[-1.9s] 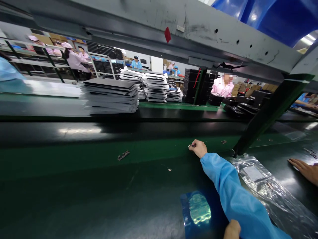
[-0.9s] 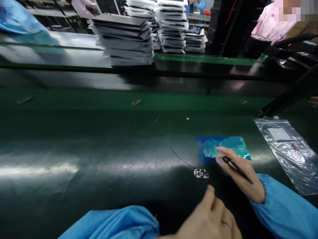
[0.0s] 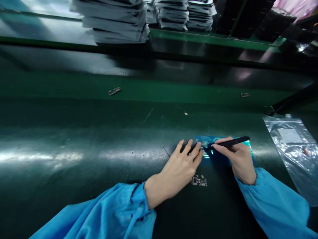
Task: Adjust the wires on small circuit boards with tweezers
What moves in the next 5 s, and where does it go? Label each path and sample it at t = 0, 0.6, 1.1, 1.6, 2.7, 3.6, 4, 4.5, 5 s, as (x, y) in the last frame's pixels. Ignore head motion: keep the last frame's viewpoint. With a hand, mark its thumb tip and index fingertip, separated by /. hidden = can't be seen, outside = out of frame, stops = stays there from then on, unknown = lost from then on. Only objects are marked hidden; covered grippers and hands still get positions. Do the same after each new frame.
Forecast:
black tweezers: (229, 143) (228, 143) (229, 142) (230, 163) (228, 170) stops
left hand: (194, 162)/(203, 151) (195, 162)/(202, 151) (196, 162)/(202, 151) (187, 192)/(199, 182) (192, 198)/(201, 185) stops
right hand: (214, 145)/(215, 144) (212, 144)/(214, 144) (214, 143)/(215, 144) (212, 166)/(214, 165) (209, 174)/(209, 173) (209, 173)/(209, 175) stops

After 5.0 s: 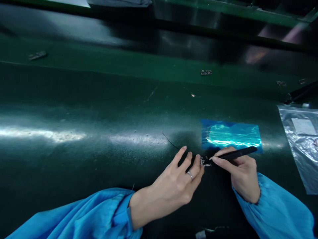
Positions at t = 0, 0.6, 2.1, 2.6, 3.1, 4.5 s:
black tweezers: (234, 154) (238, 149) (255, 138) hidden hidden (247, 142)
small circuit board with wire: (204, 162) (205, 163) (138, 20) stops
small circuit board with wire: (281, 83) (281, 83) (281, 83) (281, 83) (254, 78) (208, 169)
right hand: (213, 157)/(214, 160) (220, 150)/(221, 152) (246, 133)/(240, 137) (259, 84)/(258, 84) (243, 84)/(245, 81) (231, 137)/(226, 142)

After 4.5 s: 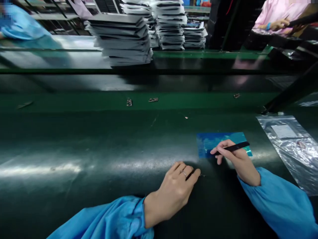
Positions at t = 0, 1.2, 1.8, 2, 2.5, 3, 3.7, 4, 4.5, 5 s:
black tweezers: (231, 149) (232, 140) (224, 142) (223, 143) (223, 143) (225, 158) (222, 165) stops
left hand: (194, 177)/(202, 172) (205, 203)/(209, 192) (197, 165)/(202, 155) (196, 163)/(202, 154) (198, 163)/(202, 154) (199, 195)/(203, 182) (196, 192)/(201, 181) stops
right hand: (218, 147)/(216, 151) (220, 141)/(222, 142) (210, 145)/(212, 144) (209, 146)/(211, 145) (210, 145)/(212, 144) (210, 162)/(211, 162) (207, 170)/(206, 169) stops

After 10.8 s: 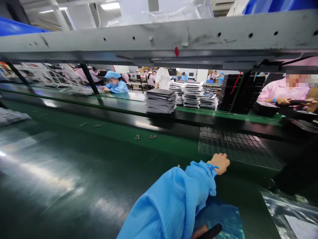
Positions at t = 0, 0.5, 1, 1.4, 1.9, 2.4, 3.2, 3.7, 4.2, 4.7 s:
black tweezers: hidden hidden (204, 238) (209, 231) (214, 233) (210, 208) (208, 206) (208, 215) outside outside
small circuit board with wire: hidden hidden (188, 176) outside outside outside stops
left hand: (228, 168)/(227, 162) (229, 167)/(229, 160) (178, 186)/(191, 185) outside outside (174, 223)/(185, 213) (172, 223)/(185, 212) (161, 238)/(175, 229) outside outside

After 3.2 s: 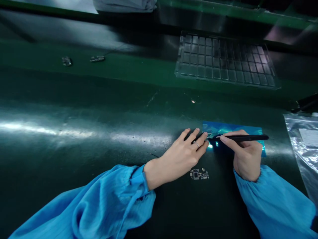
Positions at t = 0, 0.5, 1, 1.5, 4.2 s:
black tweezers: (240, 138) (246, 146) (237, 171) (238, 165) hidden
small circuit board with wire: (199, 174) (199, 174) (202, 174) (202, 174) (157, 77)
left hand: (198, 152)/(208, 142) (193, 164)/(204, 156) (190, 187)/(201, 177) (192, 185)/(201, 178) (170, 94)/(171, 88)
right hand: (221, 136)/(224, 136) (228, 143)/(230, 144) (216, 170)/(217, 170) (221, 165)/(221, 166) unknown

